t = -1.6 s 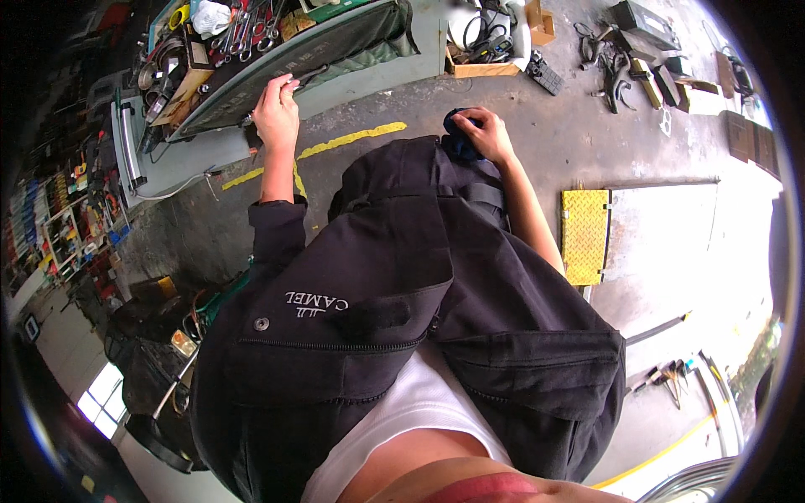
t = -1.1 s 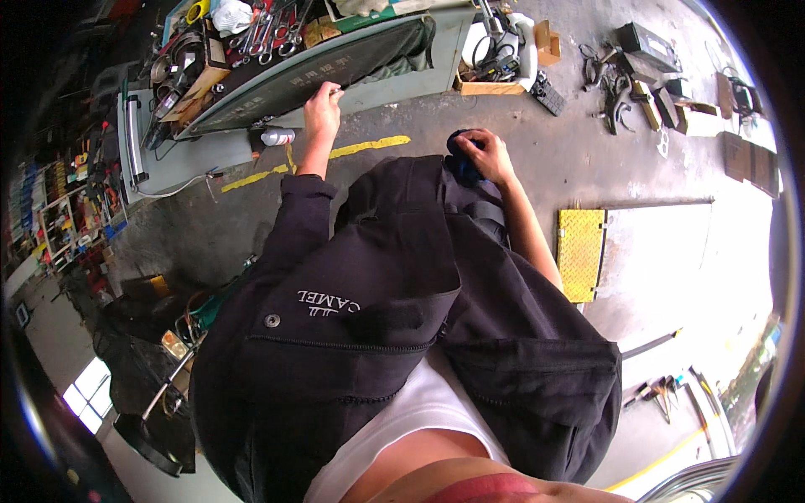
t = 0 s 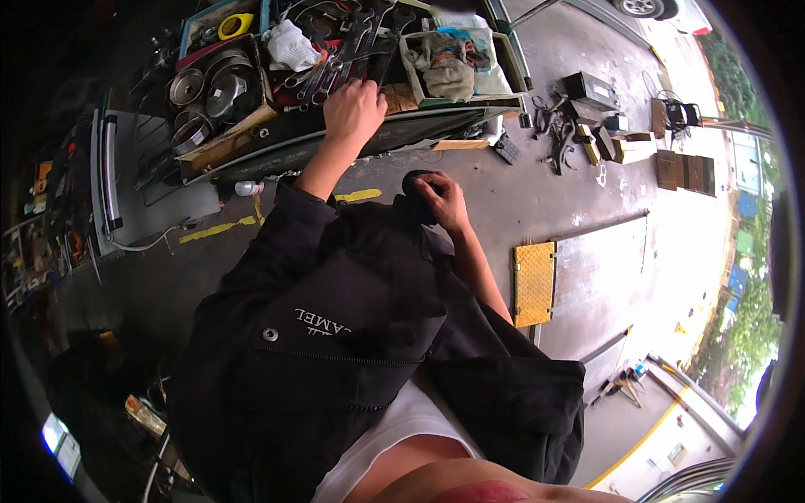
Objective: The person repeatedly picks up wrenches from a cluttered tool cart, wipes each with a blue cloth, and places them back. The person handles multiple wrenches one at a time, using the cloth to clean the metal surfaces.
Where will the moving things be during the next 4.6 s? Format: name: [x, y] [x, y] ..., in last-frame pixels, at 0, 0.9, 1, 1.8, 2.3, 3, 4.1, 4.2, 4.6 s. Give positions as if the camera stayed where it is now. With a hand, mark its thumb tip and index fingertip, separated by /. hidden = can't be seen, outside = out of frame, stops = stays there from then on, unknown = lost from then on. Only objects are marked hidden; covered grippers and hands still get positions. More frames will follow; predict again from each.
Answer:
blue cloth: [420, 195] [369, 167] [386, 117] [392, 135] [339, 179] [346, 160] [333, 186] [355, 165] [350, 182]
silver combination wrench: [365, 69] [344, 131] [342, 143] [359, 156] [330, 133] [326, 187] [359, 163] [352, 171] [375, 156]
left hand: [381, 96]/[368, 95] [327, 167]/[334, 170] [329, 175]/[335, 176] [347, 187]/[345, 177] [313, 180]/[317, 176] [303, 193]/[312, 196] [328, 196]/[332, 203] [332, 193]/[340, 199] [342, 184]/[352, 187]
right hand: [417, 182]/[419, 179] [367, 166]/[394, 118] [373, 124]/[406, 88] [387, 142]/[390, 115] [343, 187]/[329, 162] [337, 183]/[322, 165] [333, 197]/[335, 165] [356, 168]/[361, 142] [346, 193]/[351, 165]

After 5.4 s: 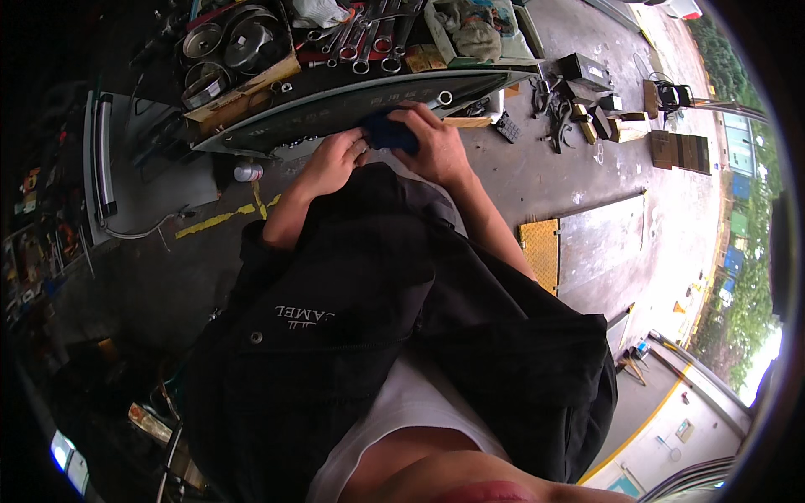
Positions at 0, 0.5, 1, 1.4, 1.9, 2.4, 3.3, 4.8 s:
blue cloth: [390, 132] [384, 151] [408, 178] [428, 239] [432, 274] [455, 262] [468, 205] [442, 140]
silver combination wrench: [402, 124] [397, 147] [419, 179] [451, 236] [442, 269] [422, 264] [323, 168] [345, 131]
left hand: [362, 140]/[372, 142] [354, 160]/[361, 150] [385, 188]/[383, 182] [411, 244]/[409, 237] [407, 279]/[403, 271] [388, 270]/[382, 268] [301, 178]/[299, 173] [351, 122]/[349, 121]
right hand: [398, 148]/[396, 116] [380, 170]/[387, 135] [409, 199]/[412, 168] [429, 256]/[429, 228] [436, 287]/[439, 260] [451, 273]/[460, 249] [459, 207]/[471, 188] [434, 152]/[446, 131]

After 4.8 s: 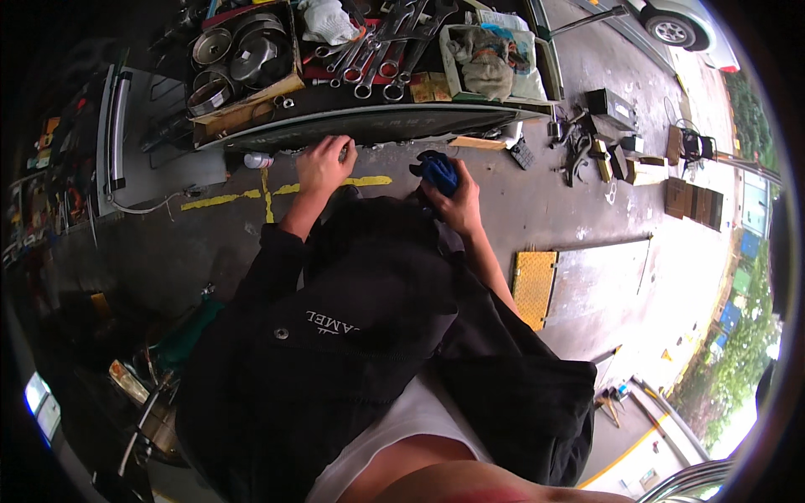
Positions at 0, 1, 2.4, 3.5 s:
blue cloth: [436, 172] [458, 173] [453, 173] [439, 154]
large silver combination wrench: hidden [362, 41] [431, 109] [445, 125]
left hand: [350, 141]/[349, 140] [362, 67]/[343, 68] [425, 166]/[426, 152] [422, 177]/[420, 182]
right hand: [426, 184]/[443, 162] [448, 186]/[461, 163] [446, 173]/[465, 139] [426, 174]/[430, 146]

